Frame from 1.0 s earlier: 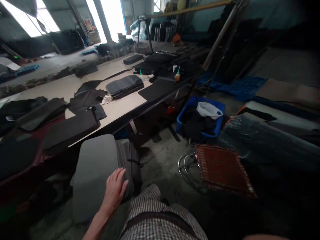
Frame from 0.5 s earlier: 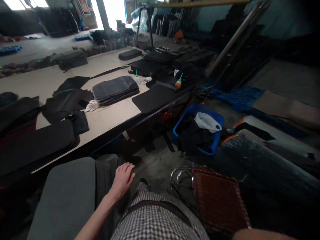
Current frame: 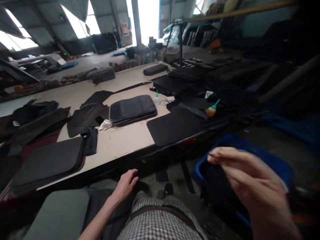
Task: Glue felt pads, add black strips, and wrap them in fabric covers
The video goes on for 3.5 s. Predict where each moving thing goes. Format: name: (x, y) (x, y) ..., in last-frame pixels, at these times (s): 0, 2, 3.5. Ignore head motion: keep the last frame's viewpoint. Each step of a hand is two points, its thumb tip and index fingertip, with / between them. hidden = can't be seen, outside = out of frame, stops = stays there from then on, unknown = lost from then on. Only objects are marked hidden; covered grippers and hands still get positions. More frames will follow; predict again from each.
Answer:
left hand: (136, 178)/(138, 172) (115, 106)/(118, 112) (116, 108)/(117, 112)

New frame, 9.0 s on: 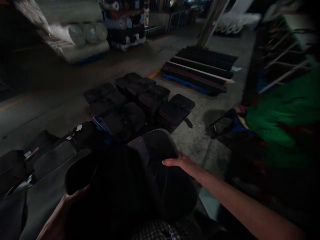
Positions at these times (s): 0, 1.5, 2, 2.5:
stack of dark fabric-covered pads: (133, 183) (147, 139) stops
left hand: (97, 179)/(99, 180) (136, 146)/(134, 148) (136, 143)/(133, 145) (135, 143)/(132, 145)
right hand: (164, 161)/(160, 154) (154, 129)/(154, 129) (155, 128)/(155, 129) (154, 128)/(155, 127)

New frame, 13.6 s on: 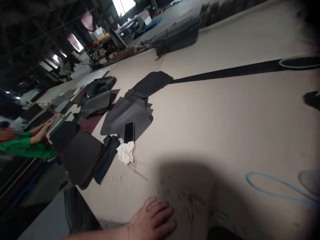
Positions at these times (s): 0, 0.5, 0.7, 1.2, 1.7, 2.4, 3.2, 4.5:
black rounded felt pad: (222, 234) (222, 234) (222, 234) (222, 234) outside outside outside outside
left hand: (166, 238)/(174, 225) outside/(172, 227) outside/(172, 228) outside outside outside outside outside

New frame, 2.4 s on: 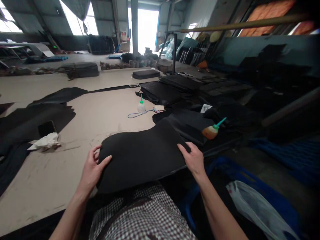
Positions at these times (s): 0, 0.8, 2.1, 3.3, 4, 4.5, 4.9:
black rounded felt pad: (143, 158) (115, 162) (112, 159) stops
amber glue bottle with green nozzle: (210, 132) (210, 132) (234, 126) (85, 168) (74, 178) (82, 149) (103, 137)
left hand: (110, 156)/(102, 146) (121, 167)/(121, 151) (120, 165)/(121, 152) (118, 167)/(113, 154) stops
right hand: (180, 144)/(180, 145) (158, 140)/(159, 143) (230, 126)/(238, 121) (84, 175)/(86, 157) (81, 183)/(69, 173) (88, 152)/(78, 144) (106, 141)/(100, 132)

